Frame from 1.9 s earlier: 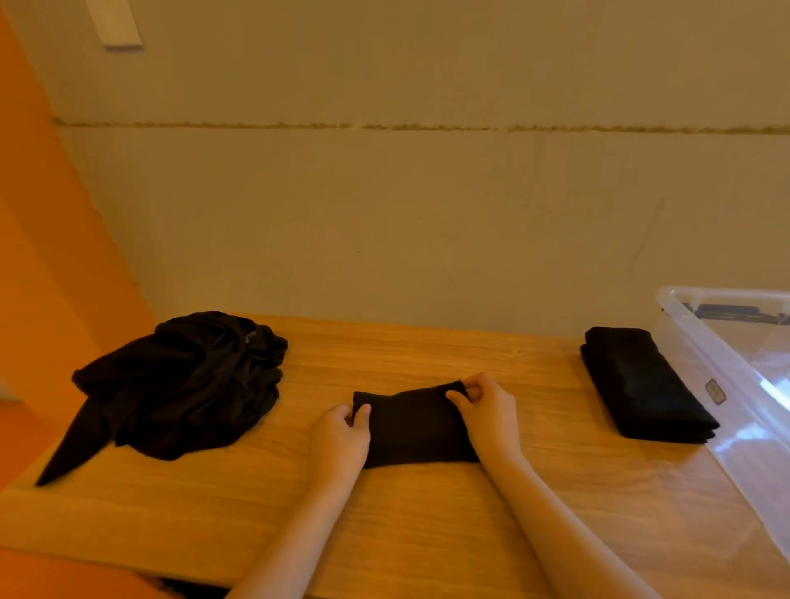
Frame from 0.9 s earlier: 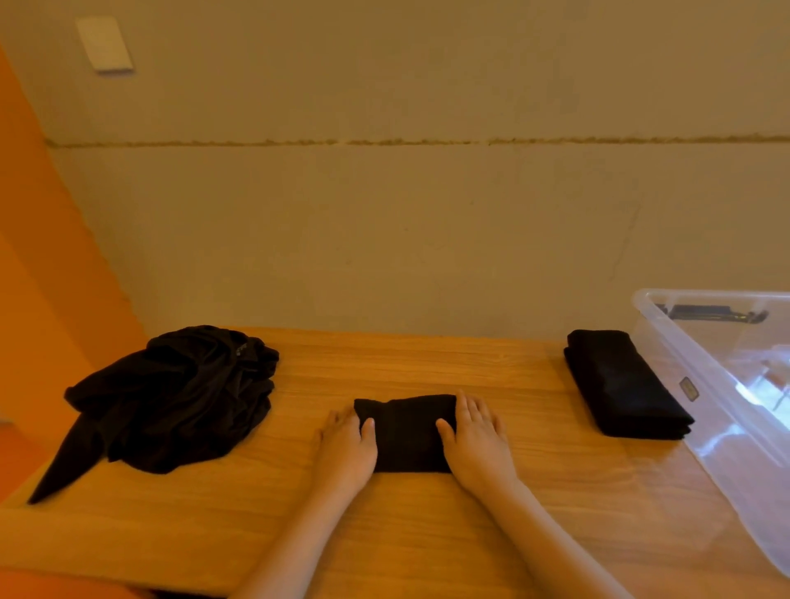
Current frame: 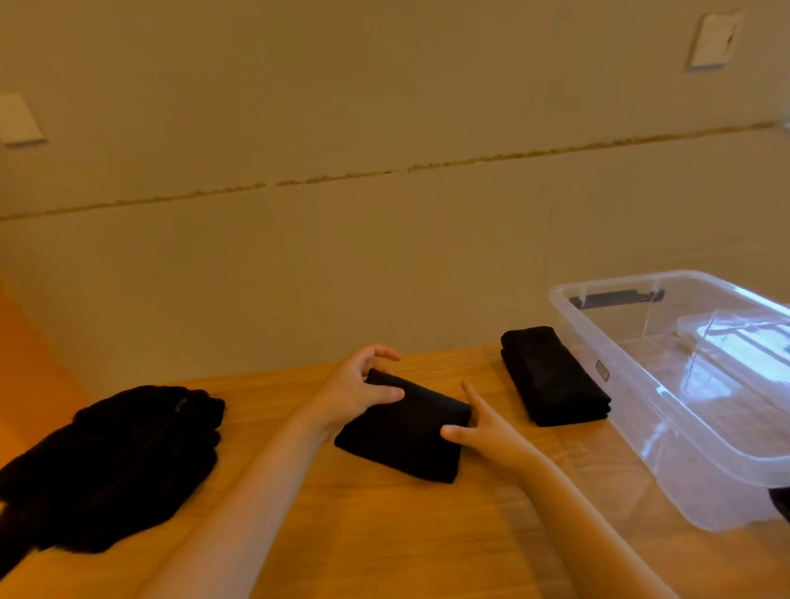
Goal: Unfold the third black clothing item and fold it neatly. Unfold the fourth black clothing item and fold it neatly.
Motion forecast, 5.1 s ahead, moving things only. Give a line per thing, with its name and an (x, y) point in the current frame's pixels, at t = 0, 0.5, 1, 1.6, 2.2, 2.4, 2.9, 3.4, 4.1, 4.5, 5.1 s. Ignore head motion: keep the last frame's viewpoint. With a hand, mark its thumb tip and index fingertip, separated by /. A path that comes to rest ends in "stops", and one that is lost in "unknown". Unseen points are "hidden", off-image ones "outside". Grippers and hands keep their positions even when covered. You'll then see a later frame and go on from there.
folded black garment: (405, 427) (448, 375) (479, 374) (542, 386) (547, 375) (547, 376) (549, 373) (541, 353) stops
sheer black garment: (133, 461) (133, 461) (133, 461) (133, 461) (133, 461) (133, 461) (133, 461) (133, 461) (133, 461) (137, 458) (161, 380)
left hand: (404, 390)/(406, 360) (465, 341)/(477, 307) (497, 317)/(507, 301) (560, 316)/(553, 303) (526, 349)/(513, 325) (521, 347)/(513, 326) (538, 365)/(527, 338) (420, 400)/(401, 365) (104, 465)/(82, 439) (88, 402)/(71, 381) (145, 280)/(167, 262)
right hand: (426, 433)/(458, 379) (520, 382)/(474, 369) (546, 380)/(554, 366) (572, 388)/(605, 388) (539, 397)/(565, 382) (543, 393)/(565, 384) (539, 403)/(569, 380) (462, 408)/(483, 390) (149, 432)/(174, 403) (160, 397)/(157, 408) (130, 238)/(122, 258)

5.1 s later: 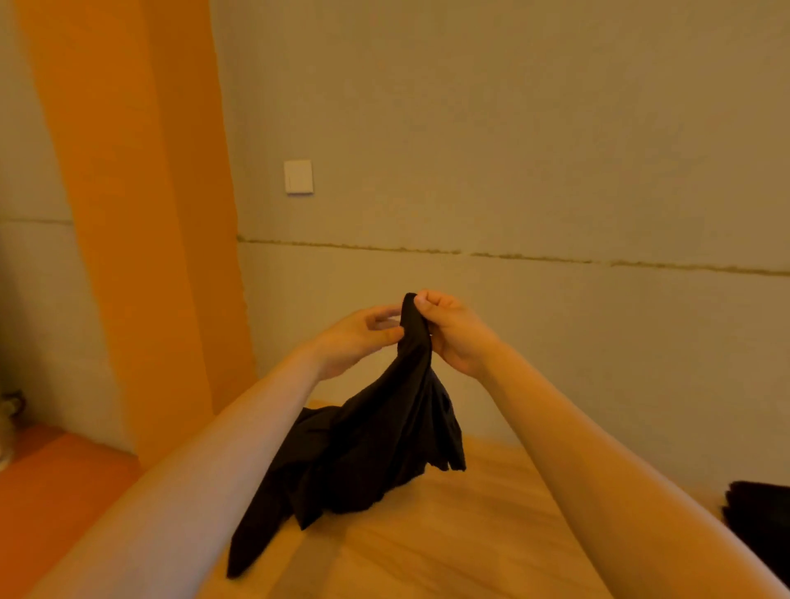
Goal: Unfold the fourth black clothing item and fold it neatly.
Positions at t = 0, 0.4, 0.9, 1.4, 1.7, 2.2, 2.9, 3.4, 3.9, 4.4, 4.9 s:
sheer black garment: (393, 420) (449, 411) (525, 449) (574, 469) (570, 443) (579, 417) (615, 415) (601, 421) (566, 431) (593, 449) (549, 422)
left hand: (408, 330)/(422, 317) (470, 240)/(470, 267) (410, 402)/(416, 407) (442, 424)/(429, 431) (542, 339)/(549, 355) (543, 245)/(529, 260) (622, 269)/(634, 284) (574, 271)/(568, 274) (594, 332)/(593, 321) (571, 290)/(597, 300) (519, 247)/(536, 248)
right hand: (413, 295)/(409, 312) (454, 351)/(448, 336) (541, 338)/(532, 358) (568, 319)/(556, 338) (576, 306)/(557, 317) (660, 253)/(661, 280) (664, 233)/(671, 240) (735, 269)/(741, 280) (612, 276)/(590, 280) (631, 299)/(631, 301) (598, 326)/(592, 342)

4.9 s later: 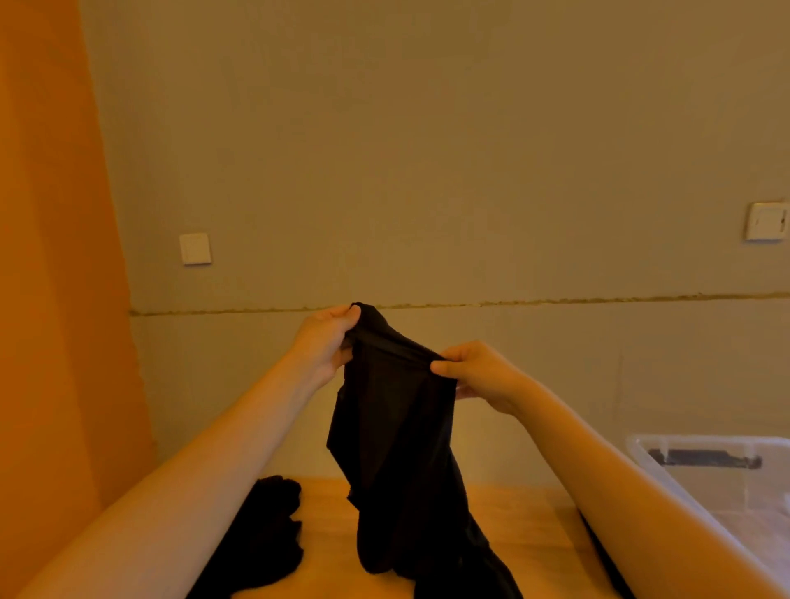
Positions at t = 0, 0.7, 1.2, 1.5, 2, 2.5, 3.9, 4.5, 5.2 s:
sheer black garment: (405, 451) (414, 473) (419, 498) (385, 480) (409, 505) (390, 477) (454, 460) (458, 478) (407, 419)
left hand: (361, 308)/(372, 309) (346, 331)/(354, 352) (381, 350)/(392, 357) (363, 315)/(368, 321) (446, 397)/(419, 386) (412, 301)/(415, 313) (373, 437)/(387, 447) (369, 538)/(359, 516) (256, 286)/(266, 285)
right hand: (428, 364)/(426, 377) (412, 308)/(409, 313) (433, 345)/(439, 357) (427, 405)/(433, 420) (400, 310)/(392, 318) (391, 330)/(384, 325) (493, 288)/(493, 298) (514, 300)/(514, 309) (540, 286)/(533, 293)

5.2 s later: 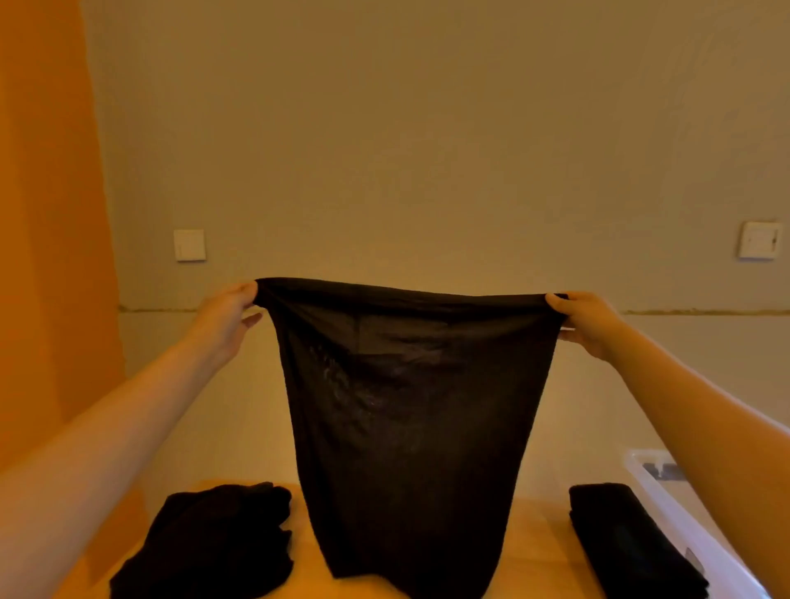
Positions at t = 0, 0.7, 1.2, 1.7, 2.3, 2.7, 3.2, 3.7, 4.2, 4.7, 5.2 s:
sheer black garment: (407, 426) (441, 445) (472, 455) (434, 453) (402, 418) (402, 388) (395, 421) (412, 424) (406, 440) (444, 459) (415, 443)
left hand: (256, 285)/(268, 285) (375, 310)/(386, 305) (458, 318)/(463, 325) (411, 343)/(410, 353) (266, 279)/(270, 290) (269, 233)/(274, 245) (360, 235)/(364, 244) (328, 320)/(325, 336) (257, 297)/(263, 313) (439, 324)/(442, 317) (320, 282)/(327, 298)
right hand: (544, 296)/(537, 303) (479, 261)/(478, 273) (460, 288)/(462, 298) (497, 326)/(500, 332) (550, 294)/(543, 294) (570, 231)/(542, 240) (530, 317)/(519, 312) (482, 303)/(488, 310) (558, 330)/(558, 328) (443, 310)/(441, 313) (513, 360)/(510, 363)

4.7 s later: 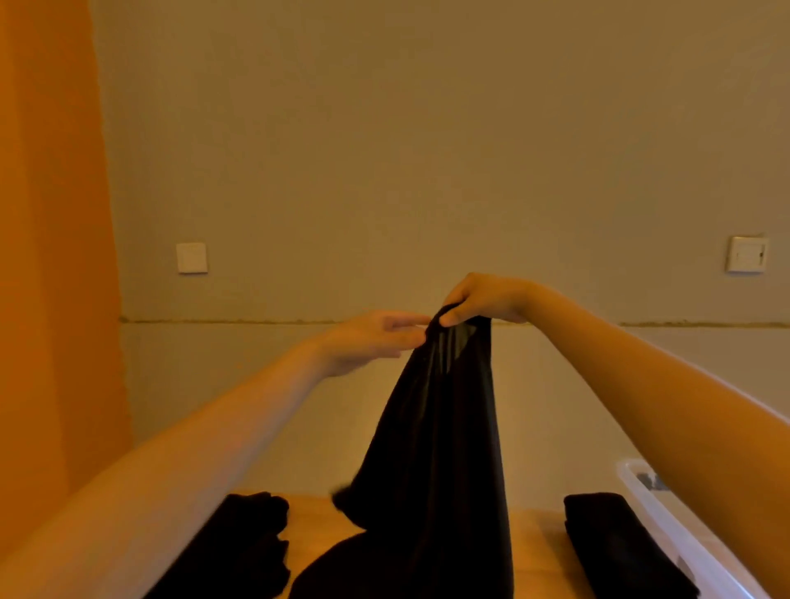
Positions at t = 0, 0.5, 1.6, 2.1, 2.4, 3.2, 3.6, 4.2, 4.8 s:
sheer black garment: (438, 469) (410, 454) (412, 406) (417, 403) (419, 409) (410, 433) (410, 427) (409, 390) (428, 386)
left hand: (433, 337)/(437, 331) (320, 297)/(326, 312) (295, 240)/(264, 255) (287, 242)/(277, 259) (292, 240)/(287, 253) (272, 287)/(270, 303) (272, 271)/(277, 295) (269, 237)/(241, 245) (301, 218)/(304, 222)
right hand: (437, 325)/(436, 327) (505, 373)/(503, 375) (553, 259)/(557, 260) (565, 235)/(564, 231) (568, 244)/(568, 241) (563, 265)/(557, 273) (553, 269)/(544, 277) (561, 248)/(562, 241) (588, 244)/(584, 245)

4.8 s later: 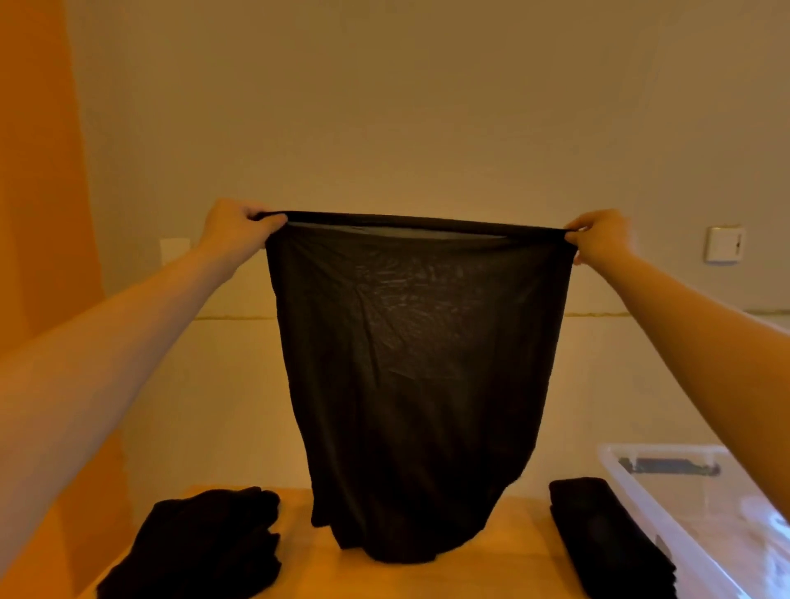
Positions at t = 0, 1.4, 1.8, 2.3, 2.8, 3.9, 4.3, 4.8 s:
sheer black garment: (415, 377) (389, 417) (369, 435) (347, 446) (400, 448) (414, 360) (415, 395) (418, 346)
left hand: (285, 211)/(288, 215) (257, 261)/(252, 270) (369, 255)/(366, 270) (280, 324)/(261, 331) (264, 319)/(254, 324) (287, 210)/(286, 212) (280, 274)/(281, 279) (311, 243)/(309, 243)
right hand: (570, 235)/(566, 236) (533, 282)/(536, 281) (391, 306)/(379, 294) (454, 332)/(464, 343) (537, 332)/(543, 326) (566, 226)/(582, 229) (557, 272)/(544, 271) (533, 249)/(533, 248)

